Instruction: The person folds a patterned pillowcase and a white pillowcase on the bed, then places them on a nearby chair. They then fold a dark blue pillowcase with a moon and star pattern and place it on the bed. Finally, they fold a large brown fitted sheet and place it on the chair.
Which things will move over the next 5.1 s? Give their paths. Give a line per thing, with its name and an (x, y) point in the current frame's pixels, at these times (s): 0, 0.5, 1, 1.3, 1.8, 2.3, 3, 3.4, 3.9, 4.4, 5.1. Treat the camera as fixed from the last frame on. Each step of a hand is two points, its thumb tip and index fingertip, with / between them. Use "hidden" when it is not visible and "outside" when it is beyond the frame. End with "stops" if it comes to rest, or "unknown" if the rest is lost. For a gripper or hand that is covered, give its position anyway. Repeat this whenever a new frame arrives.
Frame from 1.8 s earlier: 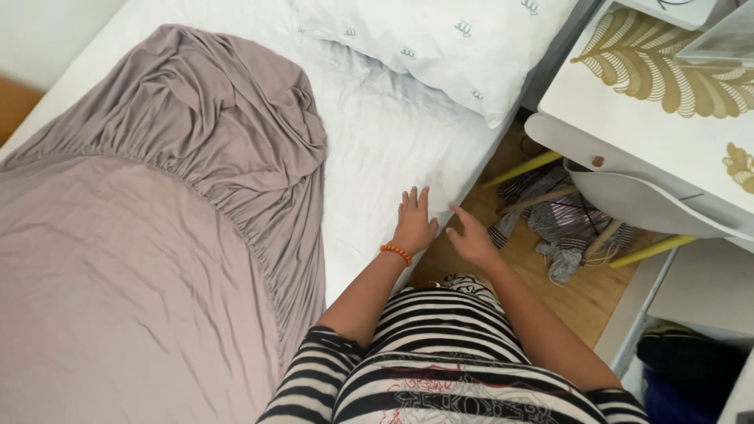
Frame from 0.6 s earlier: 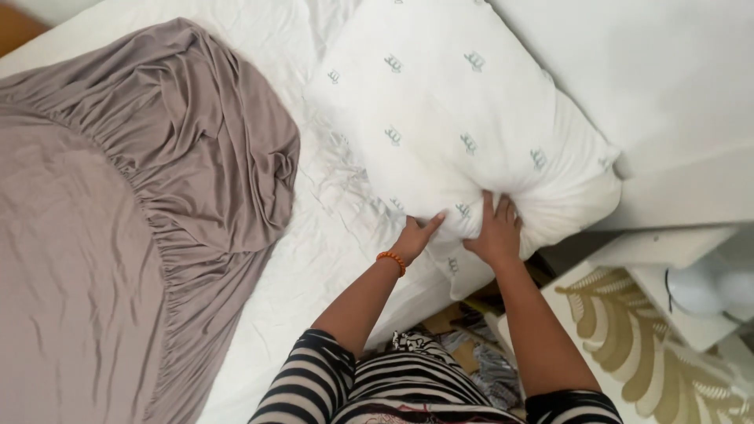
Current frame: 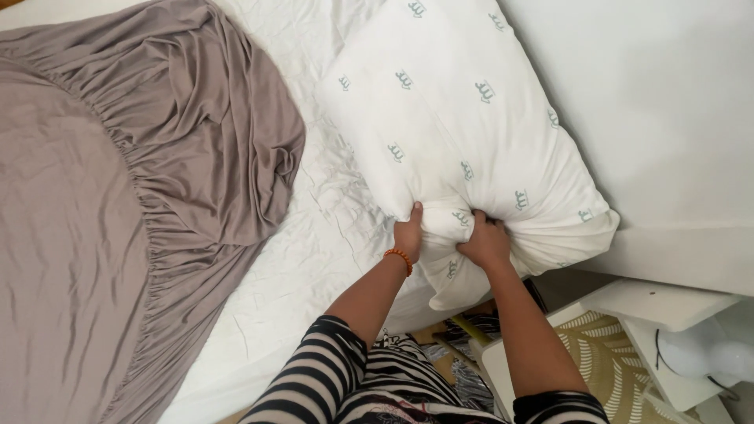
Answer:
white pillow with small green logos: (454, 130) (430, 141) (231, 190) stops
navy moon-and-star pillow: hidden (464, 166) (464, 166) (464, 166) (464, 166) (497, 140) (496, 116) (501, 115) (426, 130) (357, 167) (365, 164)
left hand: (419, 202)/(416, 207) (371, 194)/(367, 186) (258, 256)/(223, 227) (294, 278)/(283, 244) (356, 251)/(355, 215) (432, 228)/(423, 199) (484, 187)/(435, 190) (477, 184)/(466, 180) (395, 175)/(382, 164) (324, 222)/(301, 219) (427, 220)/(430, 192)
right hand: (460, 246)/(476, 209) (390, 243)/(422, 217) (277, 296)/(277, 256) (295, 293)/(291, 257) (371, 249)/(384, 212) (484, 205)/(541, 170) (489, 204)/(527, 159) (491, 197)/(532, 162) (415, 189)/(446, 163) (367, 234)/(386, 200) (451, 222)/(449, 212)

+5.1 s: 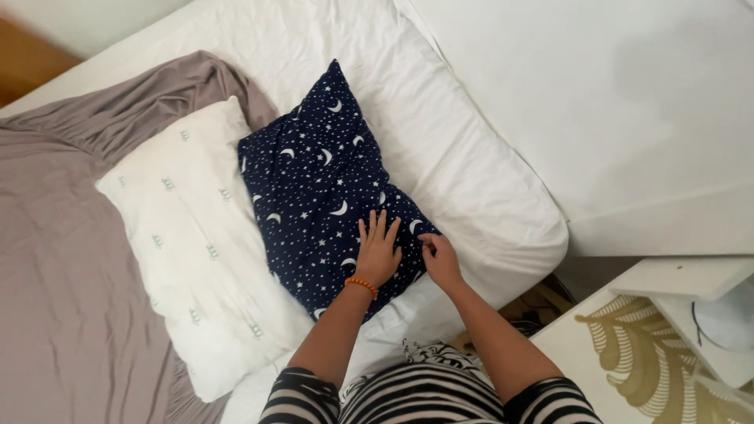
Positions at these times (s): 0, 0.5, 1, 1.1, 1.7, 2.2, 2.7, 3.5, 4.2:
navy moon-and-star pillow: (328, 200) (324, 206) (324, 206) (324, 206) (324, 206) (324, 206) (324, 206) (324, 206) (356, 220)
white bed sheet: (442, 153) (442, 153) (442, 153) (406, 148) (427, 140) (453, 152) (428, 193) (406, 206) (376, 232)
left hand: (398, 248)/(397, 219) (425, 214)/(426, 197) (420, 192)/(403, 177) (410, 190)/(402, 183) (412, 174)/(415, 194) (429, 191)/(421, 198) (396, 250)/(396, 253) (398, 255)/(393, 252) (329, 255)/(279, 257)
right hand: (424, 246)/(421, 236) (458, 222)/(454, 203) (445, 234)/(435, 203) (442, 233)/(432, 202) (437, 232)/(432, 205) (438, 233)/(431, 211) (422, 245)/(411, 239) (399, 243)/(400, 240) (406, 241)/(421, 216)

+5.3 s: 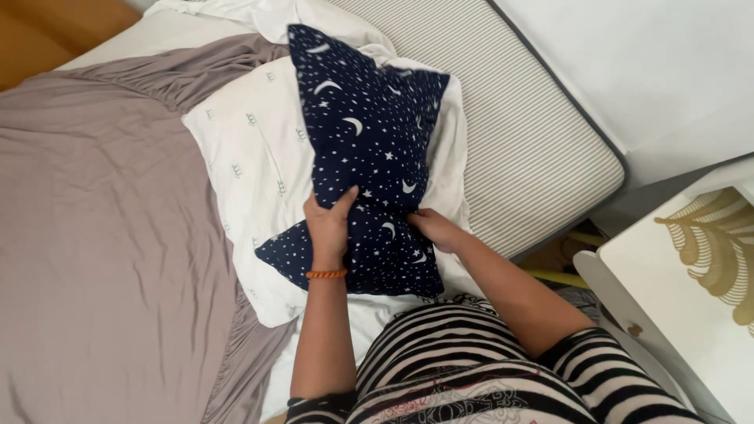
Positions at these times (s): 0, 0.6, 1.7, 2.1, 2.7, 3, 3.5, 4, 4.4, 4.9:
white pillow with small green logos: (262, 183) (262, 183) (262, 183) (262, 183) (262, 183) (312, 211) (320, 213) (331, 184) (376, 166) (519, 104)
navy moon-and-star pillow: (365, 171) (389, 141) (536, 127) (529, 141) stops
left hand: (354, 188)/(350, 179) (398, 192)/(392, 174) (422, 280)/(413, 266) (385, 263)/(385, 249) (316, 286)/(294, 276) (308, 287)/(268, 301) (315, 275)/(284, 279) (361, 264)/(340, 222) (420, 284)/(410, 217) (527, 171)/(504, 139)
right hand: (409, 216)/(398, 219) (451, 193)/(445, 169) (500, 218)/(496, 186) (489, 224)/(498, 194) (378, 258)/(371, 237) (380, 267)/(391, 241) (386, 243)/(410, 236) (412, 223)/(389, 232) (453, 192)/(419, 180) (641, 107)/(671, 75)

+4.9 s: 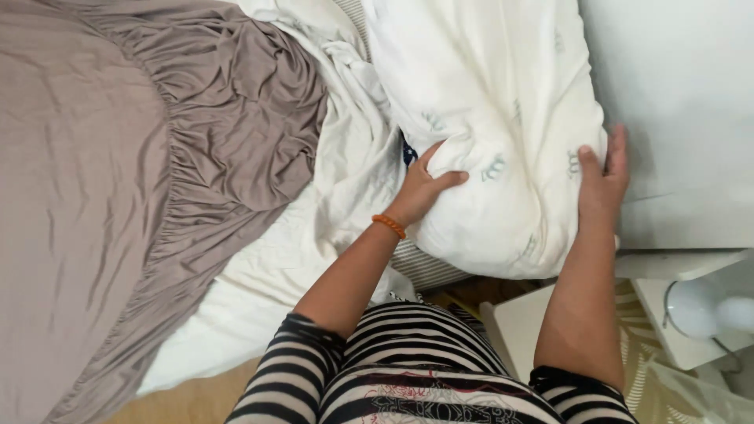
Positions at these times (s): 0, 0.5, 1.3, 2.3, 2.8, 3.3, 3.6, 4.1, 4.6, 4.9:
white pillow with small green logos: (495, 118) (483, 121) (475, 128) stops
mauve-brown fitted sheet: (135, 183) (135, 183) (135, 183) (135, 183) (135, 183) (135, 183) (135, 183) (65, 211) (74, 210) (68, 208)
left hand: (464, 177)/(457, 143) (423, 224)/(410, 194) (338, 257)/(305, 224) (220, 344)/(180, 330) (172, 324)/(139, 313) (142, 328)/(114, 308) (129, 325)/(114, 301) (143, 312)/(148, 276) (126, 317)/(134, 301) (55, 335)/(52, 333)
right hand: (582, 147)/(618, 126) (462, 197)/(484, 163) (352, 243)/(355, 210) (233, 327)/(216, 302) (210, 294)/(197, 275) (170, 305)/(151, 287) (186, 300)/(169, 284) (137, 313)/(137, 306) (133, 293)/(140, 288) (149, 272)/(167, 270)

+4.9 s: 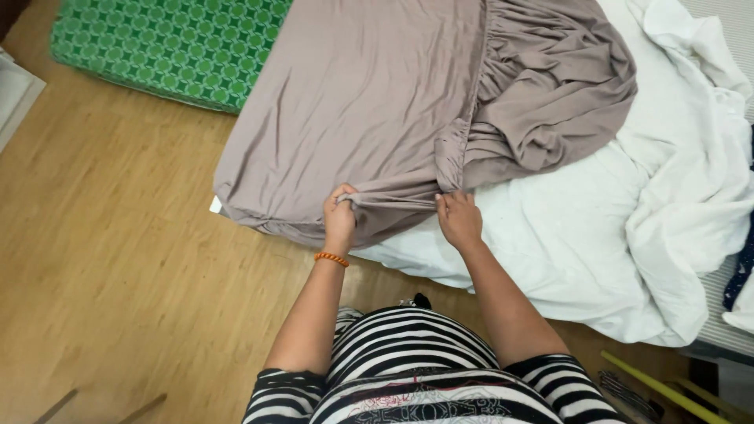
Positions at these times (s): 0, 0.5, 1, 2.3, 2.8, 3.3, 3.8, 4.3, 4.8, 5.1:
mauve-brown fitted sheet: (430, 112) (429, 110) (403, 105) (379, 88) (381, 89) (397, 79) (398, 97) (397, 120) (361, 106) (362, 116)
left hand: (351, 199)/(357, 198) (293, 187)/(292, 179) (328, 178)/(331, 189) (303, 95)/(326, 130) (338, 119)/(343, 122) (340, 139)/(340, 134) (340, 146)/(348, 123) (323, 146)/(335, 146) (345, 90)/(355, 97) (337, 102)/(351, 98)
right hand: (437, 197)/(441, 202) (352, 200)/(361, 209) (298, 194)/(307, 204) (292, 148)/(290, 129) (364, 156)/(364, 148) (377, 153)/(379, 147) (357, 113)/(378, 117) (355, 154)/(361, 143) (335, 127)/(334, 112) (376, 161)/(376, 148)

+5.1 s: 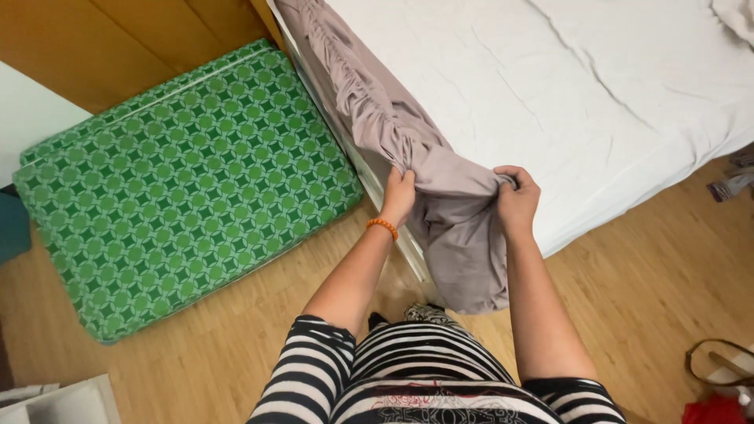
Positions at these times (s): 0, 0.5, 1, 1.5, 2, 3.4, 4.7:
mauve-brown fitted sheet: (418, 165) (403, 164) (413, 162) (423, 179) (427, 186) (421, 183) (418, 188)
left hand: (410, 171)/(412, 158) (438, 186)/(433, 181) (477, 239)/(477, 229) (401, 160)/(412, 167) (392, 129)/(401, 130) (430, 160)/(437, 168) (430, 193)/(435, 163)
right hand: (505, 183)/(495, 173) (469, 171)/(465, 155) (444, 187)/(447, 164) (461, 194)/(456, 181) (523, 212)/(520, 203) (476, 206)/(475, 203) (475, 200)/(467, 207)

